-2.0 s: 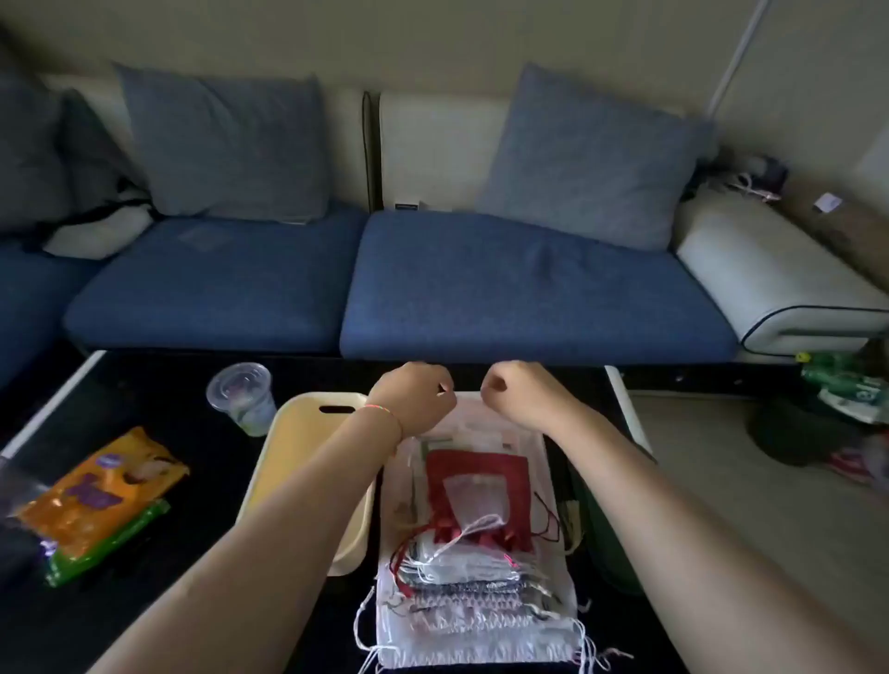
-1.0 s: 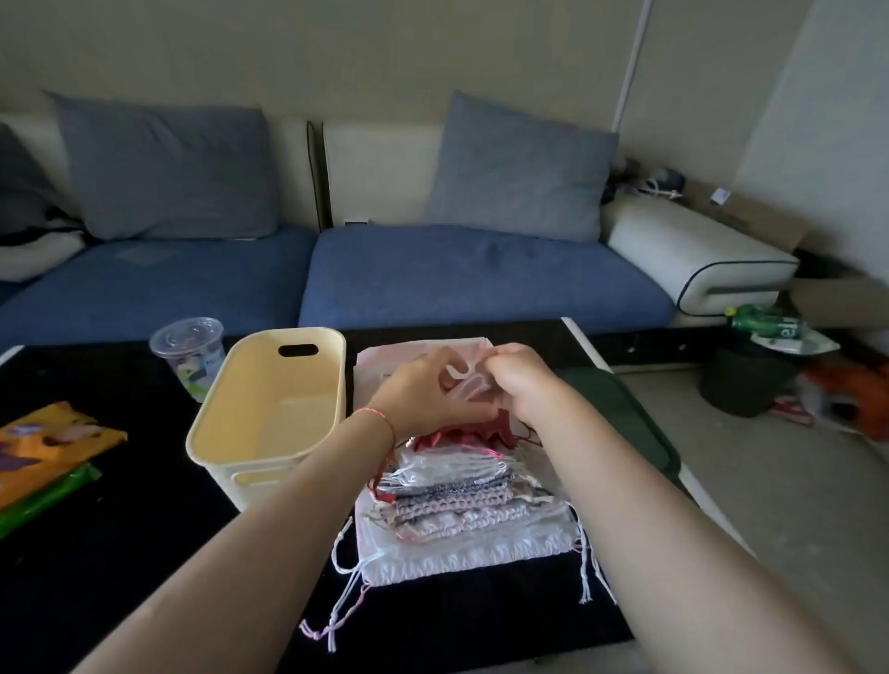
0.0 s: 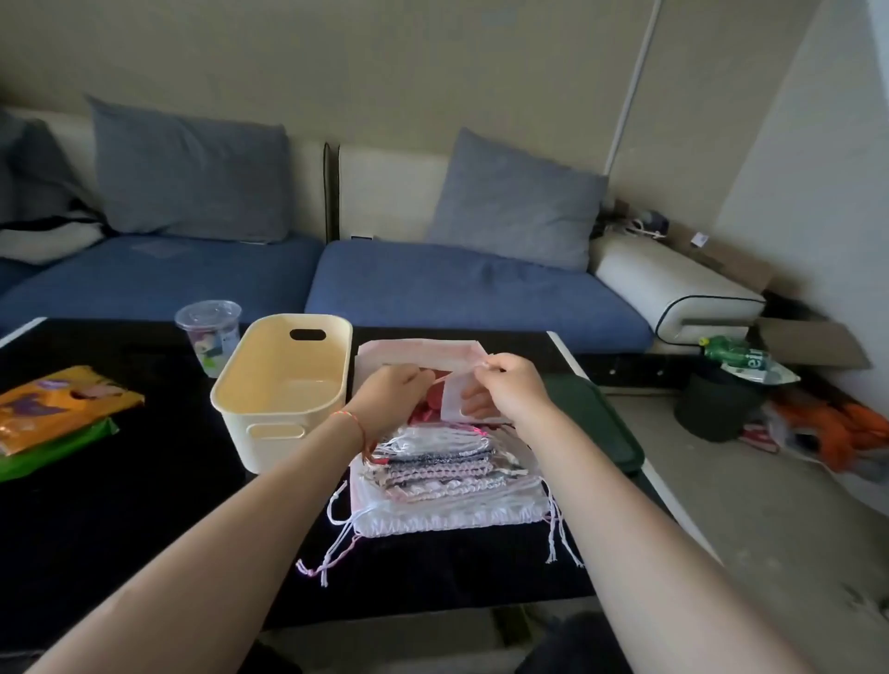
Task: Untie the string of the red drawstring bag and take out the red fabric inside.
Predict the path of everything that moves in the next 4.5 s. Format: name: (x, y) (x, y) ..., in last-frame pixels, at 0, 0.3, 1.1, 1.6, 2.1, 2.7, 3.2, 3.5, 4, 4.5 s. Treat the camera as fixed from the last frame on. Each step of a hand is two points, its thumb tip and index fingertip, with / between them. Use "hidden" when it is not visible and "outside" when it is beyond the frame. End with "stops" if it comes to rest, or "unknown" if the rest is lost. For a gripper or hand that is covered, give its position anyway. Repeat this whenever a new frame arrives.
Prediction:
small translucent white drawstring pouch: (464, 396) (454, 350) (431, 385) (411, 411) (408, 418) (411, 432) (406, 427) (400, 439) (409, 417) (406, 423)
left hand: (428, 370)/(419, 400) (425, 371)/(429, 386) (443, 383)/(434, 386) (429, 375)/(436, 380) (416, 373)/(421, 383) (424, 391)/(437, 399) (419, 385)/(422, 384) (436, 397)/(438, 406) (420, 372)/(438, 380) (425, 381)/(439, 388)
right hand: (481, 370)/(472, 371) (455, 359)/(470, 337) (449, 376)/(433, 388) (445, 363)/(444, 370) (435, 377)/(434, 383) (440, 386)/(437, 390) (427, 387)/(421, 396) (434, 386)/(434, 394) (426, 383)/(422, 381) (423, 387)/(422, 390)

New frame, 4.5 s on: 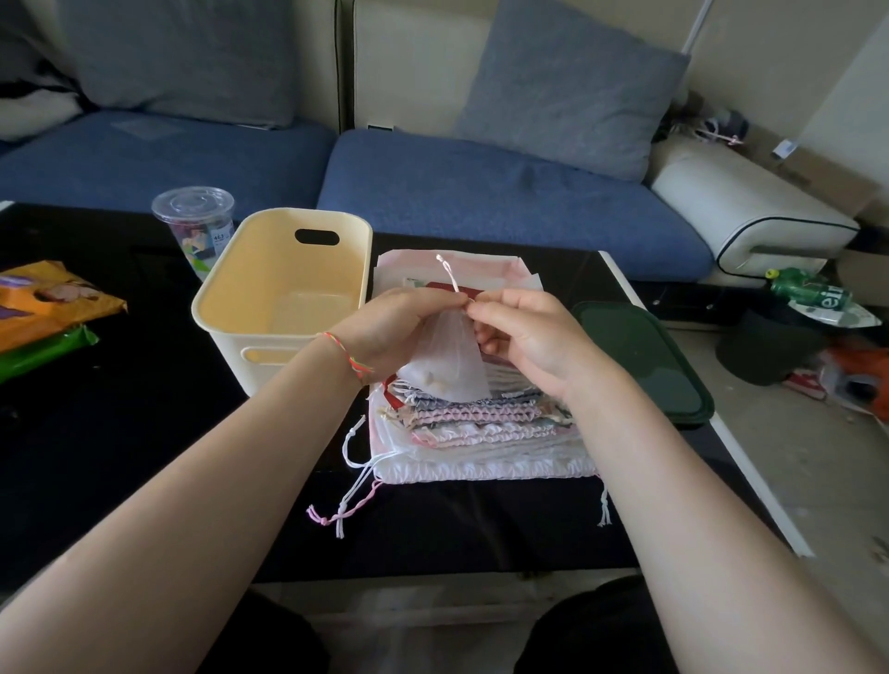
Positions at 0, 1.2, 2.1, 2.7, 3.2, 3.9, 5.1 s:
small translucent white drawstring pouch: (447, 360) (421, 381) (433, 372) (428, 379) (448, 366) (430, 384) (317, 276)
left hand: (470, 303)/(486, 313) (460, 331)/(460, 331) (455, 306)/(454, 311) (452, 311)/(456, 324) (451, 306)/(466, 317) (454, 331)/(455, 333) (295, 259)/(308, 257)
right hand: (466, 312)/(466, 315) (456, 334)/(470, 317) (480, 300)/(479, 307) (451, 320)/(455, 332) (454, 307)/(454, 308) (464, 321)/(471, 325) (325, 261)/(322, 253)

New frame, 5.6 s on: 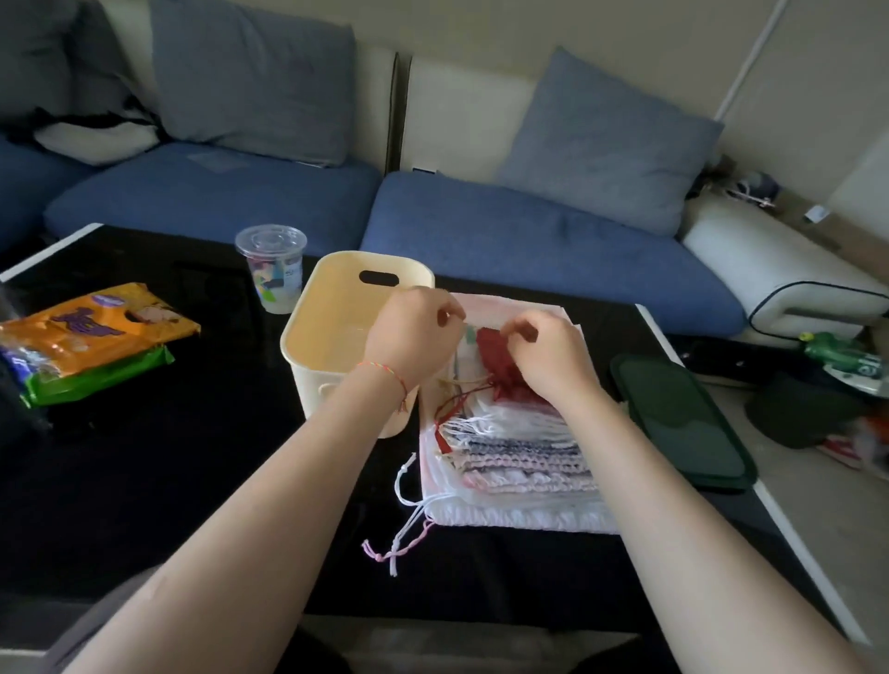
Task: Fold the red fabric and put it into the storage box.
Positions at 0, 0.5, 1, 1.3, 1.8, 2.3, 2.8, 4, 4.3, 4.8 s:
red satin drawstring bag: (503, 361) (552, 370) (563, 371) (562, 369) (557, 368) (566, 373) (587, 376) (550, 364) (570, 373) (579, 384)
left hand: (446, 313)/(463, 313) (487, 386)/(485, 363) (498, 390)/(487, 389) (488, 374)/(489, 396) (491, 353)/(504, 377) (518, 398)/(519, 327) (532, 405)/(540, 361) (485, 363)/(482, 374) (508, 364)/(482, 383) (465, 384)/(465, 376)
right hand: (515, 334)/(499, 332) (568, 396)/(577, 378) (585, 416)/(585, 407) (587, 408)/(581, 393) (585, 387)/(586, 402) (601, 356)/(592, 361) (626, 359)/(628, 367) (612, 382)/(612, 400) (647, 356)/(647, 369) (663, 361)/(677, 374)

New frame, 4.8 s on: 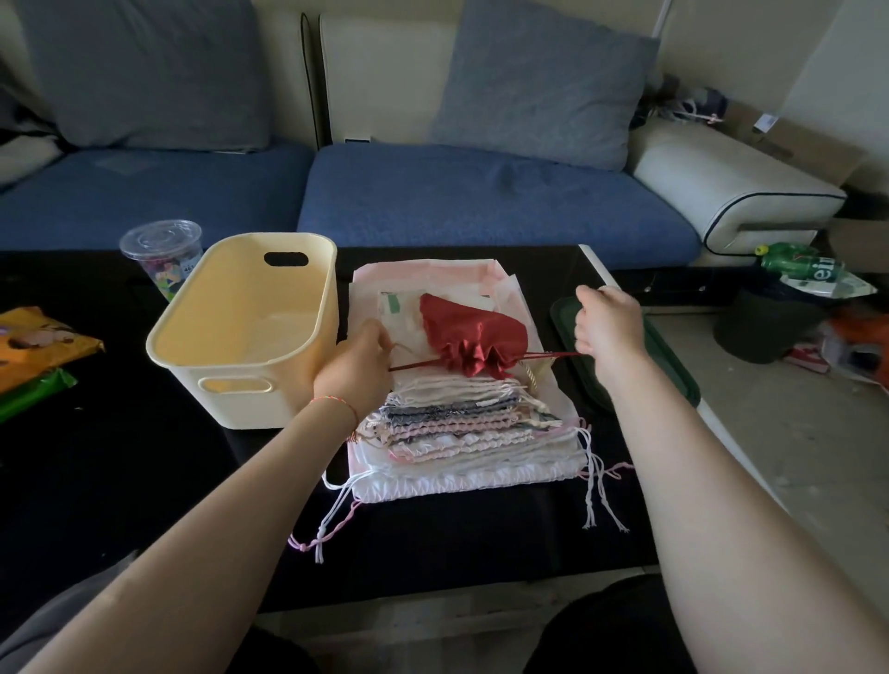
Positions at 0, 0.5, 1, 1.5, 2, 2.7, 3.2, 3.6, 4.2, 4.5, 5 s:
red satin drawstring bag: (474, 335) (472, 334) (473, 330) (459, 325) (436, 341) (447, 338) (432, 345) (444, 351) (447, 349) (451, 340) (441, 349)
left hand: (381, 355)/(381, 347) (423, 351)/(380, 374) (373, 361)/(380, 376) (416, 299)/(401, 325) (421, 272)/(461, 324) (407, 303)/(414, 313) (398, 305)/(402, 316) (421, 326)/(420, 347) (424, 332)/(427, 346) (432, 338)/(434, 346) (428, 347)/(424, 361)
right hand: (579, 296)/(591, 307) (517, 359)/(522, 349) (512, 315)/(535, 334) (479, 313)/(471, 302) (427, 307)/(425, 322) (450, 322)/(472, 307) (464, 332)/(466, 334) (501, 279)/(527, 244) (448, 331)/(474, 370) (455, 357)/(467, 375) (540, 328)/(544, 338)

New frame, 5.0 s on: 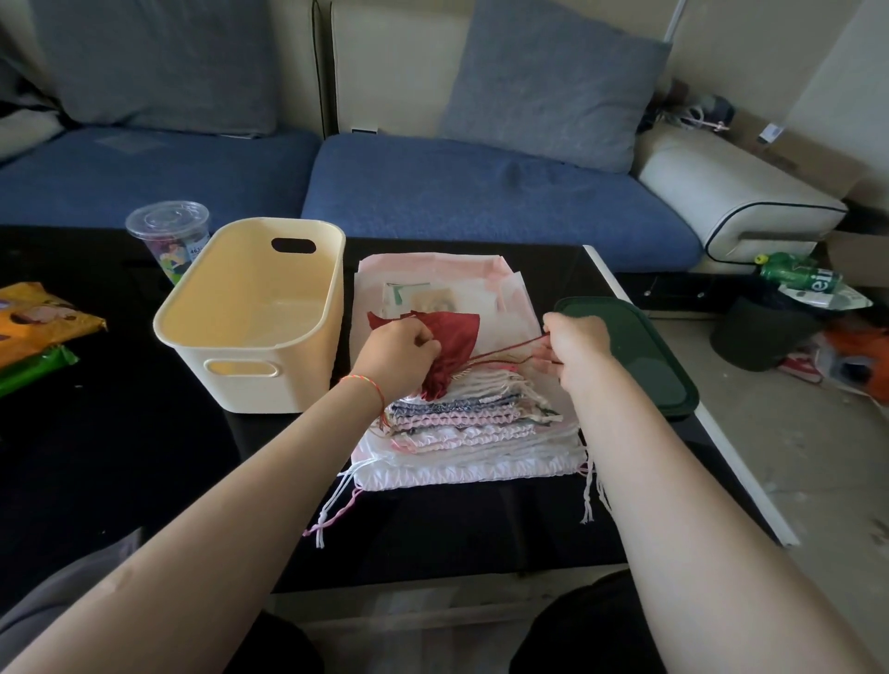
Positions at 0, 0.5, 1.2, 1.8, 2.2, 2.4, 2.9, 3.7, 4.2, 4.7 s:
left hand: (435, 339)/(431, 352) (435, 340)/(431, 352) (448, 338)/(453, 339) (448, 325)/(456, 355) (435, 324)/(447, 344) (438, 323)/(447, 346) (436, 329)/(435, 345) (451, 353)/(443, 342) (435, 344)/(438, 337) (434, 342)/(432, 340)
right hand: (545, 325)/(549, 335) (484, 364)/(475, 364) (471, 306)/(474, 331) (485, 310)/(456, 304) (488, 327)/(493, 340) (475, 314)/(469, 321) (445, 336)/(444, 339) (456, 333)/(443, 333) (452, 353)/(440, 347) (455, 347)/(454, 355)

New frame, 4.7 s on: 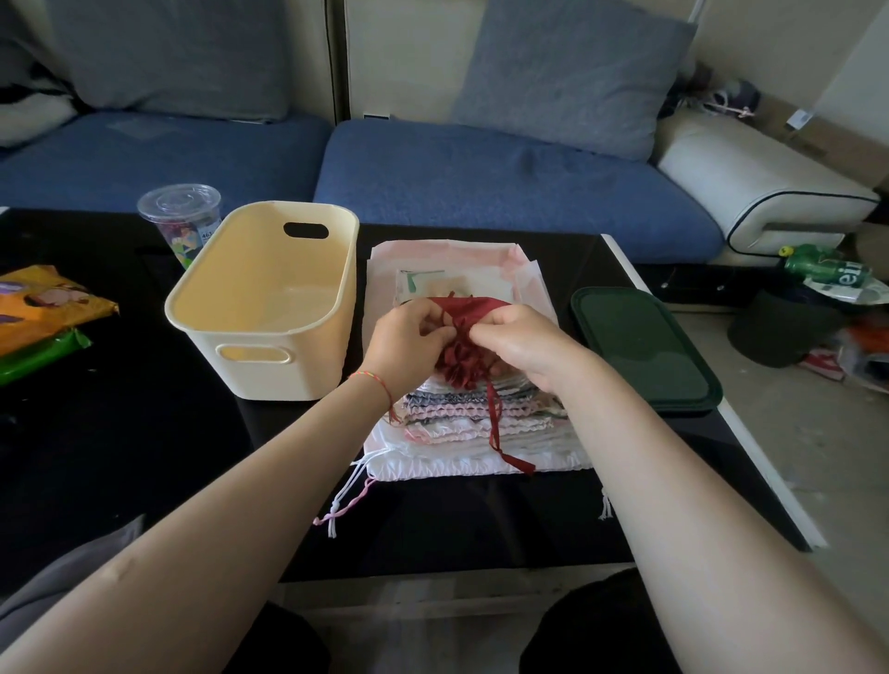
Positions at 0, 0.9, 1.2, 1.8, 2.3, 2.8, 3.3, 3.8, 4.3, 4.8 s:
red satin drawstring bag: (464, 335) (476, 334) (466, 339) (457, 324) (471, 323) (473, 319) (464, 315) (465, 319) (465, 330) (467, 338)
left hand: (449, 331)/(448, 329) (450, 323)/(449, 350) (444, 322)/(438, 355) (412, 326)/(404, 355) (420, 339)/(448, 324) (447, 322)/(451, 330) (451, 323)/(446, 350) (441, 328)/(436, 352) (461, 314)/(474, 330) (470, 327)/(461, 363)
right hand: (471, 336)/(470, 344) (543, 289)/(535, 300) (515, 279)/(490, 279) (488, 304)/(497, 335) (494, 356)/(489, 352) (501, 329)/(497, 339) (496, 323)/(486, 330) (498, 333)/(489, 346) (478, 354)/(479, 365) (484, 291)/(492, 313)

